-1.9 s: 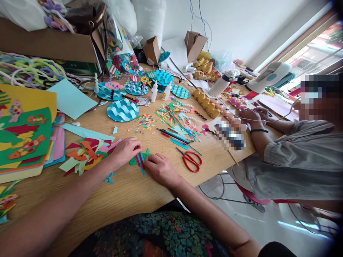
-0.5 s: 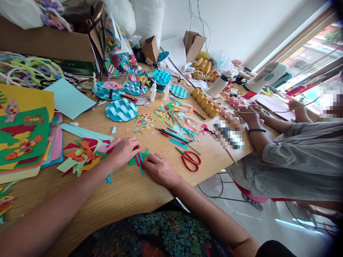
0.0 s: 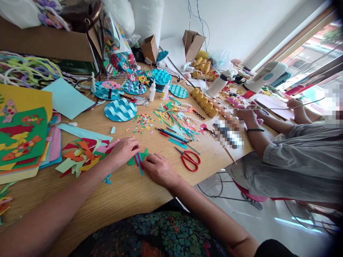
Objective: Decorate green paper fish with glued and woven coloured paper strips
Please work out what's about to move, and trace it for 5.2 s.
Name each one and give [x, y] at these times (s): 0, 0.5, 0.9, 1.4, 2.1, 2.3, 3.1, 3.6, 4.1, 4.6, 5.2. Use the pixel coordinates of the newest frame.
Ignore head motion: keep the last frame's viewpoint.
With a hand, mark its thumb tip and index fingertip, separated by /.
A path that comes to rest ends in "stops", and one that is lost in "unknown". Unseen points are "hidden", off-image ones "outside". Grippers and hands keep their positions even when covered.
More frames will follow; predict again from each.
left hand: [138, 148]/[137, 152] [137, 148]/[138, 152] [137, 146]/[138, 150] [135, 172]/[145, 169] [137, 175]/[145, 171] stops
right hand: [145, 165]/[145, 167] [145, 171]/[143, 170] [149, 176]/[147, 178] [148, 156]/[146, 162] [141, 150]/[142, 157] [141, 154]/[143, 161] [140, 151]/[140, 157] [139, 153]/[141, 160] [138, 155]/[138, 162] [139, 152]/[139, 159] [141, 155]/[142, 161]

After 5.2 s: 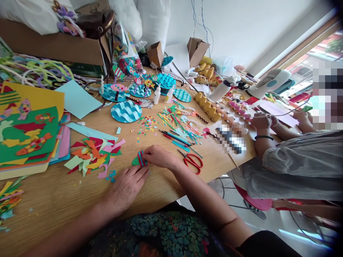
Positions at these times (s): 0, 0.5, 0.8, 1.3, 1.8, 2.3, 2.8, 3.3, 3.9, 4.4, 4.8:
left hand: [140, 178]/[149, 172] [140, 178]/[149, 172] [139, 178]/[149, 172] [136, 176]/[149, 172] [138, 180]/[149, 174] [132, 163]/[144, 161] [138, 164]/[146, 164] [124, 155]/[128, 153] [125, 158]/[131, 157] stops
right hand: [146, 156]/[146, 162] [145, 151]/[144, 157] [144, 154]/[144, 161] [154, 143]/[155, 148] [148, 161]/[148, 168] [147, 162]/[148, 170] [172, 154]/[169, 157] [179, 151]/[175, 151] [174, 156]/[170, 157] [185, 146]/[182, 146] [176, 132]/[174, 132]

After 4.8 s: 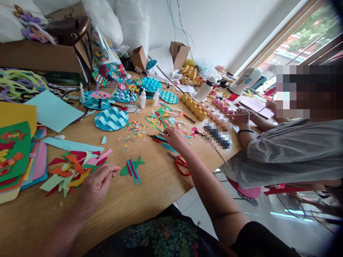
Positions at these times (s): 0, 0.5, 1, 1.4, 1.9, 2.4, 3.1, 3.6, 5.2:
right hand: [164, 136]/[163, 136] [161, 132]/[161, 131] [171, 133]/[168, 135] [177, 140]/[174, 140] [172, 129]/[169, 130] [166, 118]/[166, 119] [163, 117]/[166, 116] [162, 115]/[164, 114] [159, 110]/[161, 108]

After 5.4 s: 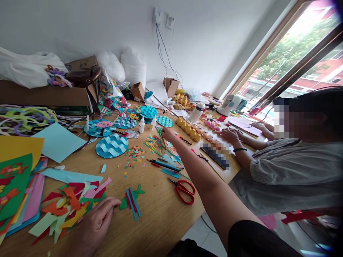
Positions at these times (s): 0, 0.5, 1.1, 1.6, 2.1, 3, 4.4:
red paper strip: [161, 138] [162, 137] [137, 185] [137, 184] [139, 192] [136, 201] [136, 200]
left hand: [113, 206]/[120, 205] [111, 205]/[116, 200] [137, 179]/[134, 182] [138, 180]/[134, 181] [138, 181]/[135, 187] [134, 187]/[133, 190] [132, 186]/[132, 191]
right hand: [160, 132]/[161, 130] [161, 131]/[160, 128] [133, 166]/[133, 163] [139, 187]/[134, 190] [142, 198]/[138, 197] [140, 205]/[138, 206] [141, 206]/[138, 208]

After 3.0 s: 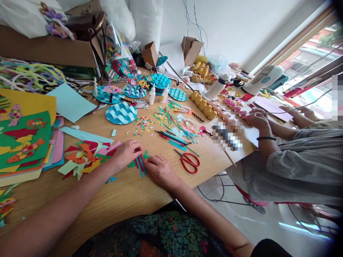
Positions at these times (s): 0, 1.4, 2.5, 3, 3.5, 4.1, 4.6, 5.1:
left hand: [141, 152]/[140, 154] [140, 151]/[140, 155] [136, 147]/[138, 150] [140, 175]/[148, 170] [140, 178]/[148, 172] stops
right hand: [147, 166]/[145, 167] [147, 167]/[145, 169] [149, 170]/[145, 170] [146, 156]/[145, 164] [143, 151]/[143, 157] [143, 156]/[145, 162] [143, 153]/[143, 159] [147, 153]/[146, 160]

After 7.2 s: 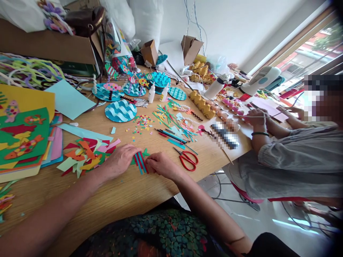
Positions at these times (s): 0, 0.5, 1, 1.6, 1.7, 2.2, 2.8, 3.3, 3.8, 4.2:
left hand: [132, 153]/[142, 152] [134, 150]/[142, 152] [135, 149]/[143, 150] [139, 158]/[143, 161] [138, 156]/[142, 159] [135, 156]/[142, 158] [134, 162]/[143, 165] [125, 178]/[143, 174] [126, 169]/[136, 167] [124, 170]/[134, 167]
right hand: [148, 161]/[149, 169] [147, 161]/[148, 170] [153, 172]/[151, 175] [150, 172]/[150, 173] [150, 172]/[150, 172] [153, 171]/[151, 171] [151, 173]/[149, 175] [178, 148]/[175, 151] [194, 135]/[191, 136] [195, 133]/[193, 134]

